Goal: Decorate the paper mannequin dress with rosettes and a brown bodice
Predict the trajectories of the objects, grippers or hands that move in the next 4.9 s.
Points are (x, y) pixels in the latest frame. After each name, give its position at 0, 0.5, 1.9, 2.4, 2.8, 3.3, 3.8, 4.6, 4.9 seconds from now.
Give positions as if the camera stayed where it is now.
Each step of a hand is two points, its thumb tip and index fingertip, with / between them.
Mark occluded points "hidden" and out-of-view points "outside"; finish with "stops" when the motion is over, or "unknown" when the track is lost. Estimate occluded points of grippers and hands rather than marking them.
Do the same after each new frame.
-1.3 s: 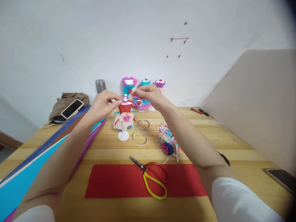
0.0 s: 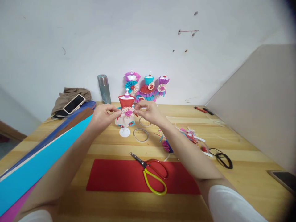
right hand: (133, 111)/(135, 112) (132, 109)/(134, 109) (133, 108)/(133, 111) (130, 109)/(127, 110) (137, 108)/(133, 108) (133, 110)/(128, 110) (132, 111)/(127, 110) (133, 109)/(127, 109) (139, 112)/(132, 112)

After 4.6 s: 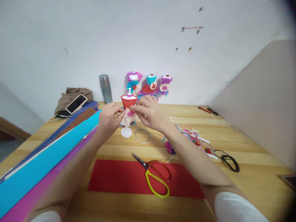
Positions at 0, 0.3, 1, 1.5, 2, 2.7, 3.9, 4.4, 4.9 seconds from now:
mini mannequin in red and cream paper dress: (128, 113) (128, 113) (128, 114) (128, 114) (126, 114) (119, 118) (127, 111) (121, 113) (123, 113)
left hand: (124, 111)/(122, 115) (123, 112)/(122, 116) (116, 107)/(117, 108) (125, 88)/(123, 85) (124, 83)/(122, 86) (123, 85)/(121, 88) (131, 85)/(129, 88) (123, 88)/(124, 90) (122, 90)/(124, 91)
right hand: (135, 109)/(129, 109) (141, 112)/(134, 112) (145, 133)/(143, 135) unknown

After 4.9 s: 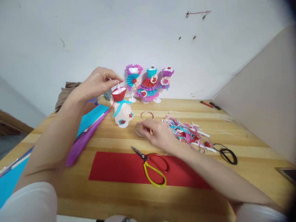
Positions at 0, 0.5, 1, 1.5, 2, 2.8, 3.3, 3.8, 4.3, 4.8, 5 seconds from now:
left hand: (120, 83)/(122, 84) (120, 83)/(121, 86) (122, 82)/(123, 86) (125, 82)/(125, 86) (124, 82)/(124, 85) (124, 82)/(123, 85) (124, 82)/(124, 84) (124, 83)/(122, 86) (124, 81)/(125, 77) (108, 84)/(117, 88) (107, 89)/(117, 89)

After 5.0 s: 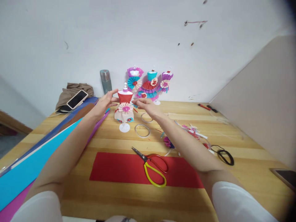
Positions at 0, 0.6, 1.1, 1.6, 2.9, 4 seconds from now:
mini mannequin in red and cream paper dress: (125, 109) (125, 109) (125, 111) (120, 115) (124, 124) (127, 118)
scissors with yellow and red handles: (148, 163) (148, 163) (148, 163) (149, 166) (152, 108) (172, 115)
left hand: (111, 90)/(119, 90) (126, 82)/(122, 84) (130, 84)/(128, 85) (113, 85)/(117, 88) (144, 71)/(143, 78) (141, 81)/(142, 87)
right hand: (134, 101)/(131, 103) (139, 106)/(137, 106) (157, 173)/(145, 163) (160, 170)/(144, 158) (152, 109)/(144, 102) (176, 120)/(163, 125)

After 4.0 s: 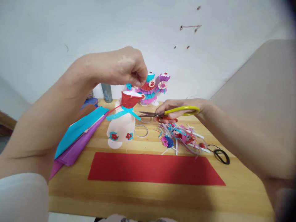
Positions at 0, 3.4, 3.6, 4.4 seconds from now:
mini mannequin in red and cream paper dress: (124, 117) (125, 109) (124, 108) (118, 108)
scissors with yellow and red handles: (166, 114) hidden (149, 123) (153, 150)
left hand: (137, 83)/(138, 87) (126, 77)/(128, 78) (124, 76)/(127, 77) (117, 83)/(120, 83)

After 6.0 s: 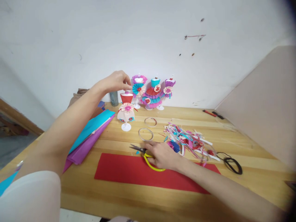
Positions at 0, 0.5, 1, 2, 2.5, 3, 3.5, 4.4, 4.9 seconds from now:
mini mannequin in red and cream paper dress: (126, 110) (125, 112) (125, 116) (122, 125) (122, 127) (122, 127) (122, 127) (126, 113) (127, 110)
scissors with yellow and red handles: (146, 153) (152, 145) (148, 123) (150, 113) (150, 114) (150, 114) (149, 114) (158, 118) (149, 117)
left hand: (130, 88)/(130, 89) (124, 90)/(125, 93) (124, 88)/(126, 90) (132, 85)/(131, 88) (132, 86)/(132, 88) (136, 89)/(133, 89) (136, 89)/(133, 90) (130, 85)/(130, 86) (127, 84)/(126, 86)
right hand: (149, 159)/(144, 150) (149, 152)/(149, 145) (142, 127)/(142, 117) (144, 113)/(141, 104) (145, 113)/(142, 105) (144, 114)/(141, 106) (145, 113)/(142, 108) (153, 121)/(155, 116) (144, 120)/(145, 110)

